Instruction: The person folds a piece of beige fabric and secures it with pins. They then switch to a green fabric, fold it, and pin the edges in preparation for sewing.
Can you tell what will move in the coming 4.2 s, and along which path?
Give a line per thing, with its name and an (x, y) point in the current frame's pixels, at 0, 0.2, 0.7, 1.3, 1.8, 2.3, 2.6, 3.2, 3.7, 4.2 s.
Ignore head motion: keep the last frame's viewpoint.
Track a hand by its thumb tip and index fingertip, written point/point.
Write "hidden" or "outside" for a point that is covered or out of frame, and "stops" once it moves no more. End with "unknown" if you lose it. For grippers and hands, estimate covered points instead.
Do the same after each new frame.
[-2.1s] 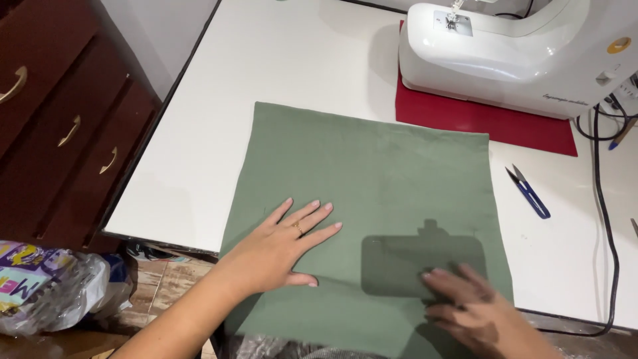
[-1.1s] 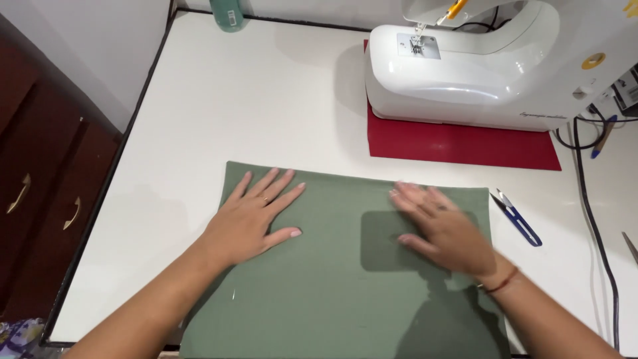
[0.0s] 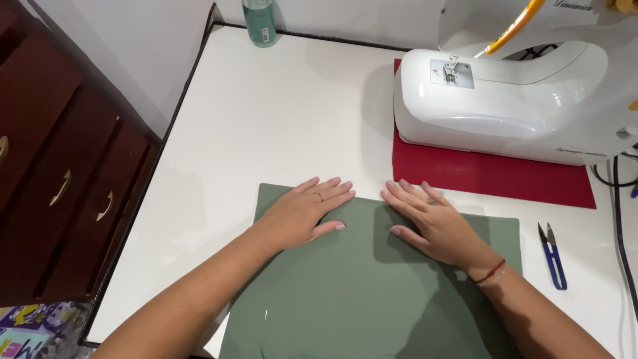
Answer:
green fabric: (377, 284) (378, 282) (381, 275) (380, 271) (380, 271) (377, 270) (381, 267) (384, 284) (388, 294) (387, 298)
left hand: (343, 229)/(352, 196) (339, 215)/(345, 200) (352, 195)/(330, 200) (347, 232)/(361, 191) (309, 211)/(320, 174) (309, 210)/(319, 174) (309, 211)/(319, 174) (306, 207)/(315, 170) (306, 210)/(300, 190) (304, 224)/(303, 210)
right hand: (391, 230)/(381, 198) (394, 216)/(385, 203) (376, 203)/(390, 202) (438, 246)/(435, 201) (636, 70)/(632, 68) outside outside (561, 99)/(560, 88) (330, 227)/(333, 221) (327, 219)/(329, 212)

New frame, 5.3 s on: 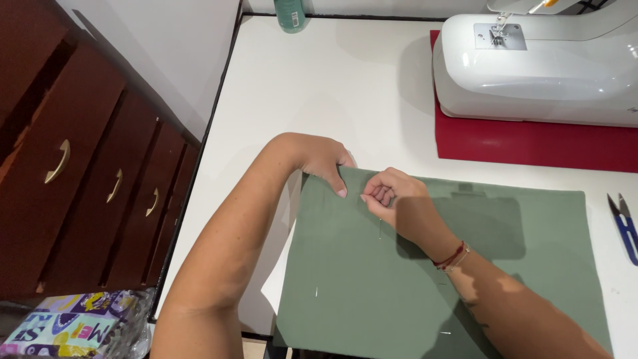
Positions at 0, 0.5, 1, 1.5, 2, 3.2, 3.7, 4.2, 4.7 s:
green fabric: (439, 269) (440, 269) (442, 267) (442, 272) (425, 270) (428, 265) (443, 264) stops
sewing pin: hidden hidden hidden hidden (598, 221) (559, 219) (575, 219) (568, 227) (565, 228)
left hand: (345, 202)/(351, 189) (344, 198)/(355, 191) (337, 183)/(342, 180) (444, 188)/(424, 189) (537, 216)/(524, 202) (541, 218)/(540, 212) (559, 224)/(555, 216) (554, 226)/(562, 223) (551, 227)/(562, 223)
right hand: (366, 198)/(368, 194) (368, 199)/(369, 196) (386, 224)/(380, 213) (520, 189)/(515, 184) (599, 227)/(606, 212) (570, 227)/(568, 211) (580, 225)/(594, 208) (574, 230)/(587, 210) (566, 230)/(580, 216)

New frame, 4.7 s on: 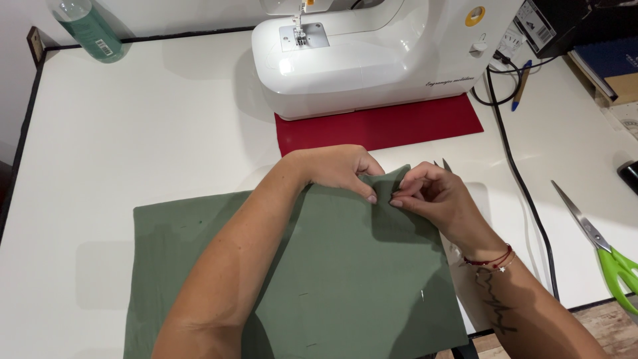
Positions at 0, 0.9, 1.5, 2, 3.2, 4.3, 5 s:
green fabric: (294, 274) (293, 273) (293, 272) (294, 273) (288, 281) (325, 248) (248, 289)
sewing pin: (389, 202) (389, 203) (400, 195) (398, 194) hidden hidden hidden
left hand: (377, 205)/(388, 198) (380, 208)/(389, 201) (381, 207)/(392, 202) (377, 202)/(391, 201) (401, 198)/(398, 186) unknown
right hand: (389, 204)/(397, 188) (393, 204)/(399, 185) (402, 194)/(409, 175) (401, 197)/(413, 177) (475, 144)/(475, 145) outside outside

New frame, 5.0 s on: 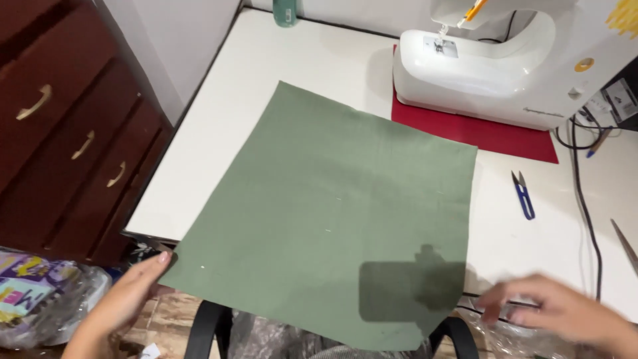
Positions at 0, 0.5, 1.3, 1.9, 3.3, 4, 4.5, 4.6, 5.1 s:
green fabric: (339, 219) (339, 226) (377, 211) (377, 201) (379, 196) (380, 199) (384, 196) (382, 196) (386, 189)
left hand: (169, 256)/(184, 255) (185, 280)/(198, 295) (250, 281)/(251, 276) (335, 212)/(347, 176) (317, 187)/(326, 157) (315, 179)/(323, 151) (331, 161)/(335, 126) (324, 154)/(326, 120) (337, 123)/(334, 123)
right hand: (494, 307)/(474, 315) (464, 319)/(456, 296) (484, 332)/(478, 307) (397, 241)/(389, 198) (493, 218)/(489, 207) (542, 198)/(591, 159) (407, 188)/(403, 152) (433, 180)/(437, 147) (411, 142)/(406, 126)

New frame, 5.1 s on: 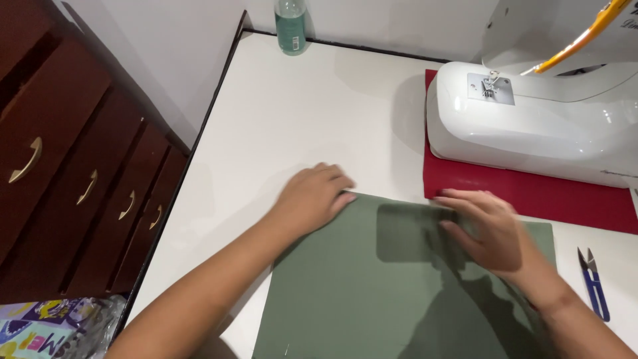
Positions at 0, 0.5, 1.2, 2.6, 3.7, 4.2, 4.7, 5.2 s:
green fabric: (414, 294) (419, 290) (415, 287) (416, 280) (419, 273) (419, 273) (419, 273) (414, 284)
left hand: (352, 195)/(349, 189) (368, 207)/(367, 204) (369, 210)/(364, 208) (440, 267)/(452, 215) (341, 223)/(354, 180) (341, 223)/(354, 180) (342, 223)/(354, 180) (333, 214)/(349, 180)
right hand: (445, 223)/(439, 200) (400, 213)/(397, 208) (409, 215)/(410, 212) (453, 235)/(457, 197) outside outside outside unknown

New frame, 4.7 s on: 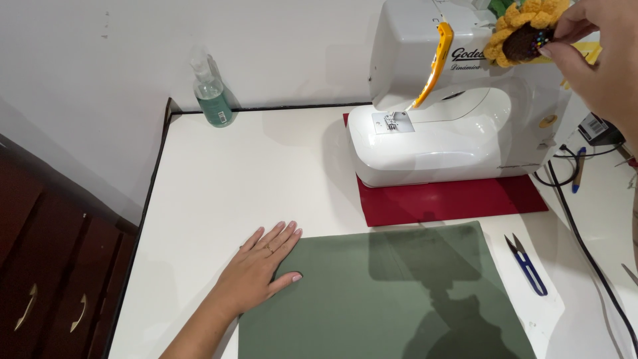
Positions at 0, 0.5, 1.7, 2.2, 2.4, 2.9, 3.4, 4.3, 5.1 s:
green fabric: (381, 304) (379, 316) (382, 326) stops
left hand: (299, 275)/(300, 231) (289, 269)/(296, 232) (287, 279)/(288, 267) (288, 276)/(288, 265) (287, 277)/(287, 266) (289, 275)/(289, 265) (291, 275)/(291, 265) (287, 274)/(295, 261) (292, 270)/(299, 263)

